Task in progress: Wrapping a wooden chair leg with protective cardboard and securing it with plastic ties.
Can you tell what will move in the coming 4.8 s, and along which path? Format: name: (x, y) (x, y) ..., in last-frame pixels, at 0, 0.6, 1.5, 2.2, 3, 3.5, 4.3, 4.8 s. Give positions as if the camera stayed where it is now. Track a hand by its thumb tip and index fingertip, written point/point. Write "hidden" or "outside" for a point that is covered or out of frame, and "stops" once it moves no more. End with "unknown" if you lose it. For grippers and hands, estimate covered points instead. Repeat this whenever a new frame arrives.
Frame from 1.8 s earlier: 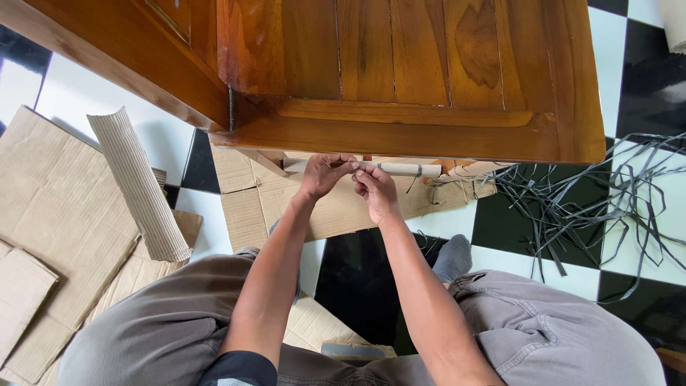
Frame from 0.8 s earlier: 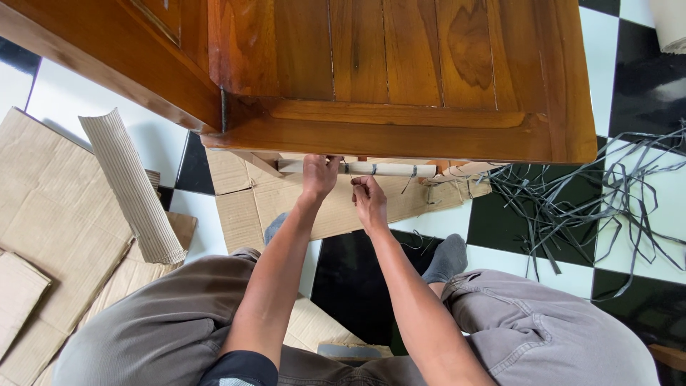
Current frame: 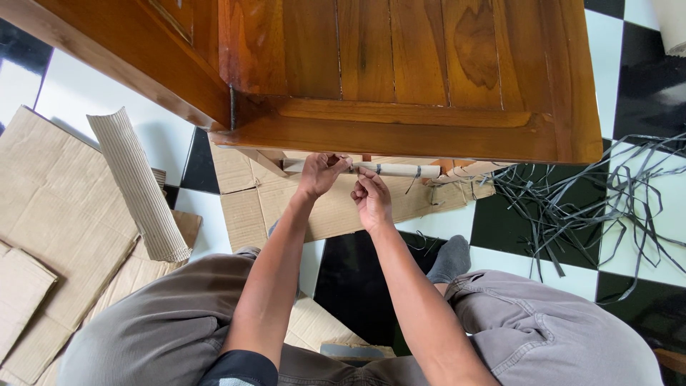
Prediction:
right hand: (360, 176)/(358, 168) (350, 171)/(351, 171) (353, 170)/(361, 171) (354, 173)/(351, 169) (354, 173)/(352, 171) (352, 173)/(350, 170) (357, 184)/(354, 184) (356, 189)/(355, 191)

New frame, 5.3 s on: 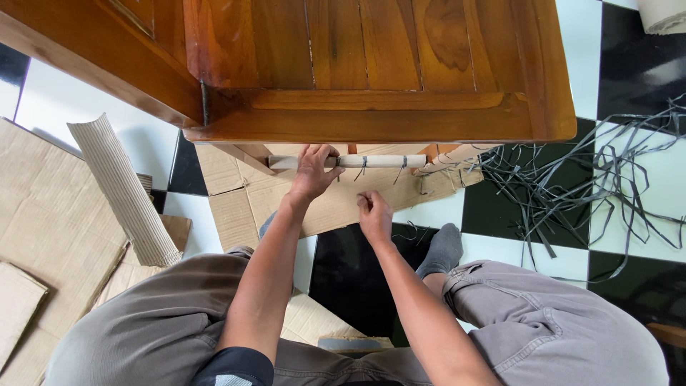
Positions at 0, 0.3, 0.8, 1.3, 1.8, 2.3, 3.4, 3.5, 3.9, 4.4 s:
short dark plastic tie: (414, 229) (417, 226) (422, 219) (419, 225) (373, 225) (367, 218) (367, 218) (363, 212) (355, 215) (339, 204)
left hand: (342, 172)/(337, 157) (347, 175)/(340, 151) (357, 185)/(342, 161) (358, 222)/(357, 216) (363, 219)/(365, 221) (359, 221)/(355, 214) (364, 220)/(360, 221) (363, 213)/(361, 210) (347, 200)/(345, 204) (337, 200)/(332, 201)
right hand: (359, 198)/(359, 198) (408, 206)/(410, 206) (428, 214)/(433, 215) (402, 228)/(403, 231) (363, 238)/(368, 234) (358, 238)/(363, 234) (372, 203)/(369, 202) (369, 205)/(366, 205) (357, 214)/(360, 221) (343, 200)/(344, 205)

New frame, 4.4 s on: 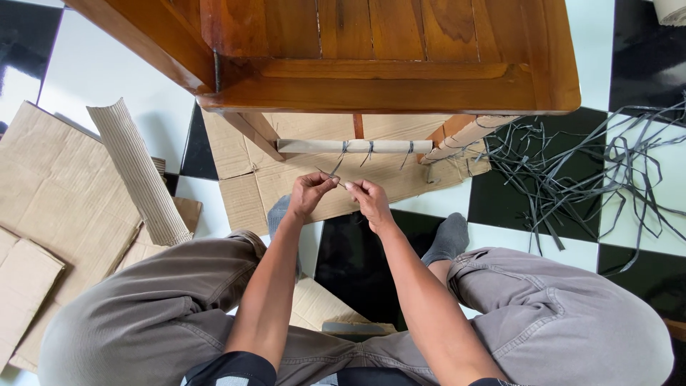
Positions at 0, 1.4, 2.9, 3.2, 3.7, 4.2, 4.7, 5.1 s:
short dark plastic tie: (341, 184) (314, 150) (315, 147) (313, 148) (316, 148) (298, 127) (302, 126) (304, 127)
left hand: (339, 183)/(335, 184) (314, 144)/(311, 129) (284, 139)/(280, 145) (318, 119)/(313, 125) (315, 130)/(310, 137) (299, 120)/(298, 118) (300, 127)/(300, 124) (302, 121)/(303, 122)
right hand: (346, 184)/(346, 189) (318, 142)/(320, 144) (312, 145)/(321, 145) (311, 146)/(320, 147) (314, 148)/(310, 145) (304, 132)/(302, 131) (311, 109)/(313, 116) (323, 109)/(315, 111)

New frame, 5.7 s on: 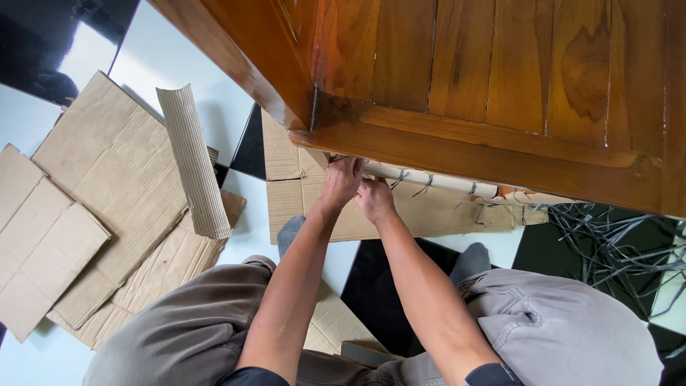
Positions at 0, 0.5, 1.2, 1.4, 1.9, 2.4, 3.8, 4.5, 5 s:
short dark plastic tie: (360, 177) (362, 181) (359, 184) (362, 186) (359, 191) (363, 184) (364, 172) (369, 169) (363, 171)
left hand: (363, 161)/(359, 166) (363, 161)/(363, 160) (358, 187)/(356, 189) (360, 190)/(359, 192) (357, 194)/(355, 193) (362, 197)/(361, 191) (354, 176)/(369, 168) (360, 172)/(363, 170) (359, 168)/(362, 164)
right hand: (366, 176)/(363, 188) (361, 182)/(356, 188) (363, 197)/(356, 200) (365, 198)/(359, 200) (373, 201)/(369, 196) (362, 182)/(363, 179) (359, 176)/(366, 178) (364, 174)/(375, 174) (360, 176)/(362, 175)

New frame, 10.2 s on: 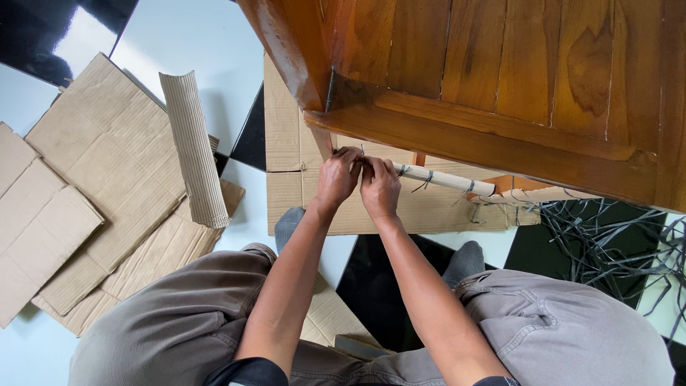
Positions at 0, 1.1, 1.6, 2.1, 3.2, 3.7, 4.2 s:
short dark plastic tie: (362, 158) (364, 158) (363, 159) (365, 160) (362, 169) (361, 173) (360, 177)
right hand: (363, 164)/(363, 162) (366, 165)/(366, 163) (365, 164)/(366, 166) (363, 168)/(366, 167) (361, 183)/(364, 188) (356, 190)/(360, 196) (354, 197)/(356, 208)

